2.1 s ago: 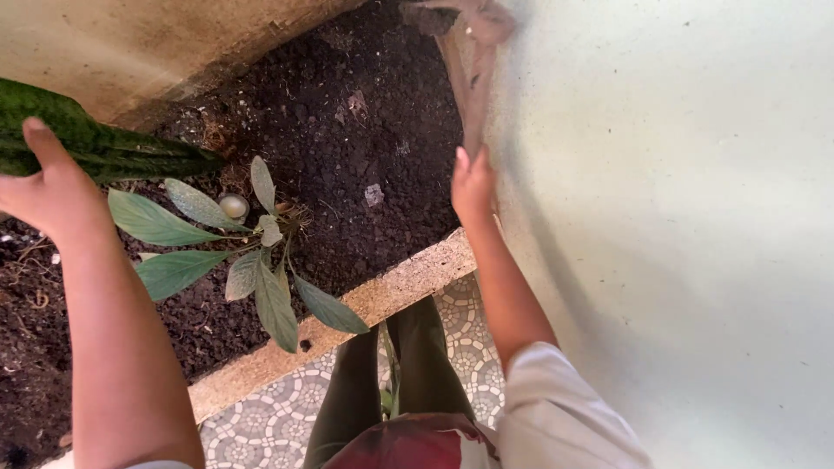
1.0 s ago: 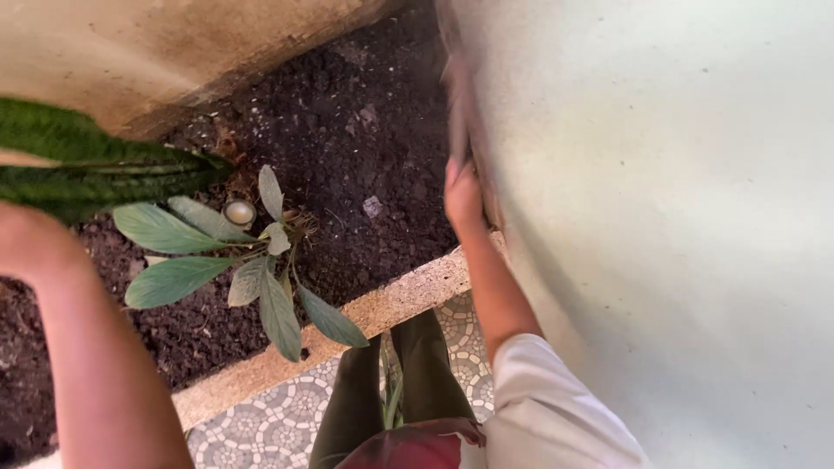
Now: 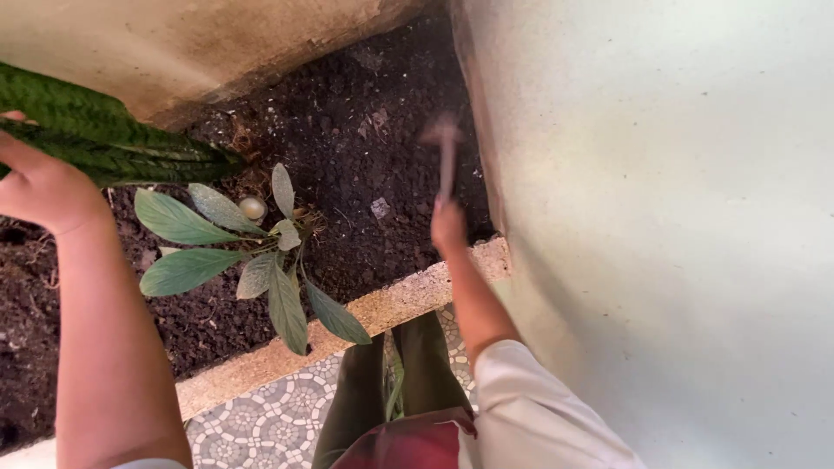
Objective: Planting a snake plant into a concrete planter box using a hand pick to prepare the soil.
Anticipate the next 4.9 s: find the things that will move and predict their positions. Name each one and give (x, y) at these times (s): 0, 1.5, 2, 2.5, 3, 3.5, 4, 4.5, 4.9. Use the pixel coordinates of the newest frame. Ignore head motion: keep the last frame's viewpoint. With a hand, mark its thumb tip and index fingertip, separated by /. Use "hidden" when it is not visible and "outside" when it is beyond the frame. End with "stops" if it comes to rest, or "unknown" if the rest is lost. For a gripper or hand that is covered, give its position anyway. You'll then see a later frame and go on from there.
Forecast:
hand pick with wooden handle: (447, 162) (389, 247) (389, 247) (389, 247) (386, 245) (414, 201) (454, 184) (480, 150) (436, 181)
snake plant with long striped leaves: (102, 137) hidden hidden (93, 318) (133, 324) stops
right hand: (445, 192)/(444, 207) (424, 168)/(429, 162) (426, 166)/(431, 170) (420, 166)/(428, 168) (392, 271)/(400, 243) (435, 242)/(441, 227) (439, 215)/(445, 221) (468, 218)/(483, 206) (434, 221)/(446, 217)

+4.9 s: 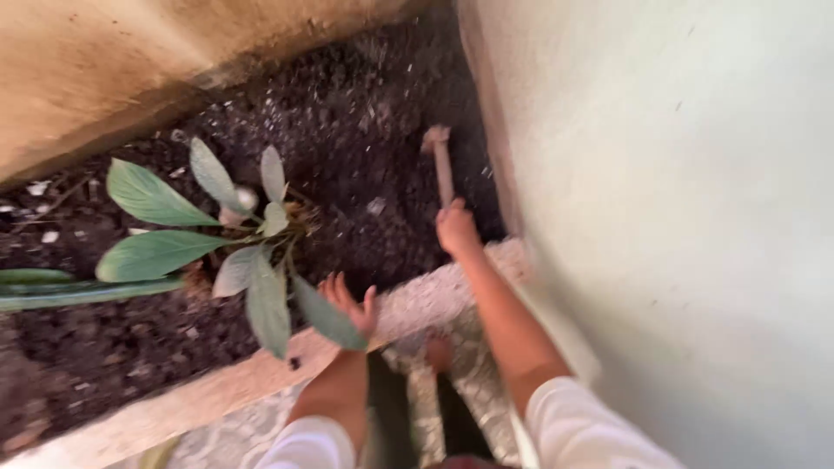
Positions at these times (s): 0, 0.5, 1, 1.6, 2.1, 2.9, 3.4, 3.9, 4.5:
hand pick with wooden handle: (443, 169) (492, 106) (454, 206) (462, 147) (483, 181) (462, 208) (474, 184) (431, 250) (484, 144)
right hand: (441, 207)/(454, 204) (486, 178)/(501, 173) (458, 247)/(474, 247) (456, 189)/(454, 200) (483, 233)/(494, 237) (464, 249)/(477, 248) (462, 207)/(463, 223) (421, 285)/(417, 299) (478, 213)/(492, 211)

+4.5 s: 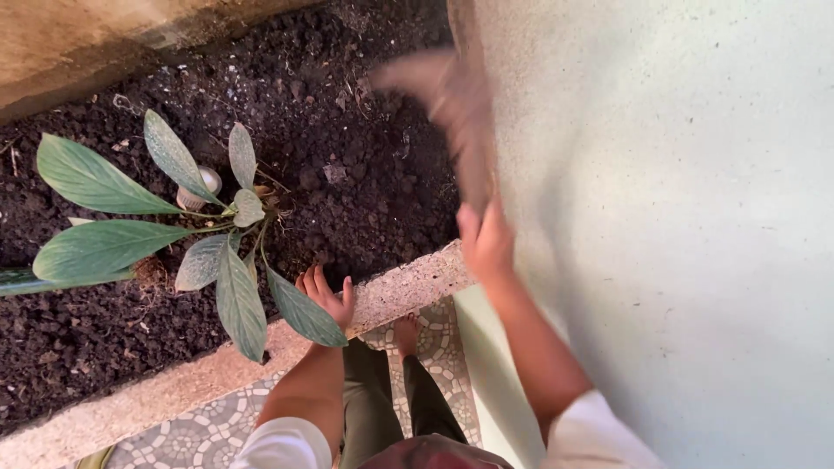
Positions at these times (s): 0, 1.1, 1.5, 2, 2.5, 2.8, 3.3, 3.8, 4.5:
hand pick with wooden handle: (467, 137) (376, 272) (489, 119) (439, 212) (503, 74) (444, 157) (497, 118) (430, 169) (472, 70)
right hand: (462, 209)/(475, 206) (378, 315)/(391, 307) (468, 203)/(469, 207) (437, 243)/(446, 250) (467, 152)/(485, 144) (438, 196)/(447, 203) (481, 192)/(494, 195) (429, 215)/(442, 214) (454, 145)/(466, 153)

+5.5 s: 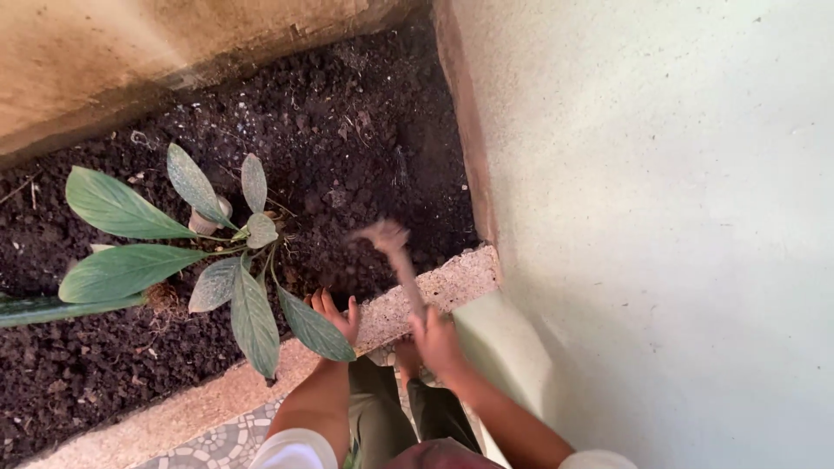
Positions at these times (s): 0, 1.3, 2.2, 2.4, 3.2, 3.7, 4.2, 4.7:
hand pick with wooden handle: (403, 270) (437, 271) (434, 177) (439, 226) (416, 184) (521, 100) (433, 236) (472, 128)
right hand: (417, 309)/(423, 315) (429, 321)/(431, 324) (431, 201)/(436, 212) (442, 254)/(450, 262) (411, 223)/(423, 230) (498, 187)/(498, 194) (439, 271)/(451, 272) (442, 186)/(445, 195)

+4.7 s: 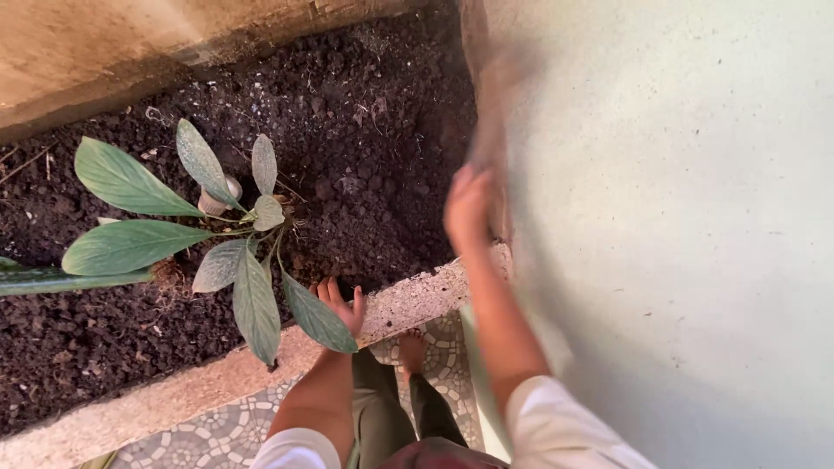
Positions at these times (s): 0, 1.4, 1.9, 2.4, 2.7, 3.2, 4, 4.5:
hand pick with wooden handle: (490, 117) (479, 145) (462, 231) (455, 238) (453, 239) (482, 219) (446, 208) (397, 288)
left hand: (356, 286)/(330, 275) (360, 289)/(335, 277) (402, 212)/(396, 201) (416, 177)/(423, 166) (418, 172)/(417, 166) (411, 168)/(411, 166) (367, 228)/(368, 217) (332, 256)/(322, 242)
right hand: (455, 177)/(458, 187) (449, 202)/(460, 203) (459, 279)/(471, 278) (454, 278)/(467, 279) (452, 278)/(466, 280) (473, 262)/(478, 260) (430, 244)/(436, 256) (403, 340)/(411, 340)

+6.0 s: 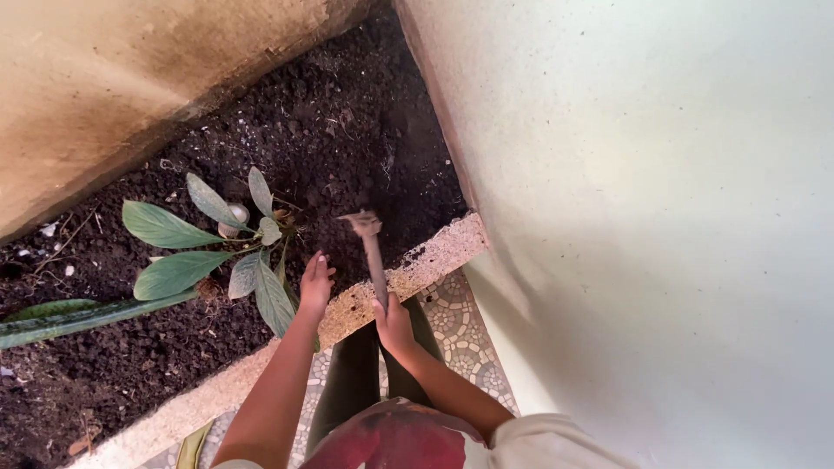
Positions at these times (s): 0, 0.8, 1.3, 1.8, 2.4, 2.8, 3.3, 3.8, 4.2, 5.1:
hand pick with wooden handle: (373, 258) (418, 160) (428, 205) (406, 261) (460, 96) (442, 156) (425, 120) (432, 164) (493, 49) (403, 231)
snake plant with long striped leaves: (72, 319) (72, 319) (72, 319) (62, 313) (85, 339) (94, 355) (87, 346) (103, 343) (109, 342) (20, 368)
left hand: (323, 256)/(321, 248) (340, 283)/(341, 273) (225, 333)/(251, 326) (137, 281)/(140, 300) (99, 335)/(93, 315) (103, 343)/(98, 315) (120, 342)/(111, 312) (128, 337)/(127, 325) (126, 337)/(135, 309) (10, 415)/(5, 369)
right hand: (376, 297)/(382, 300) (414, 178)/(420, 188) (419, 229)/(415, 237) (407, 301)/(410, 300) (441, 149)/(446, 158) (444, 185)/(458, 189) (434, 151)/(447, 153) (432, 195)/(447, 193) (472, 116)/(502, 103) (392, 267)/(403, 264)

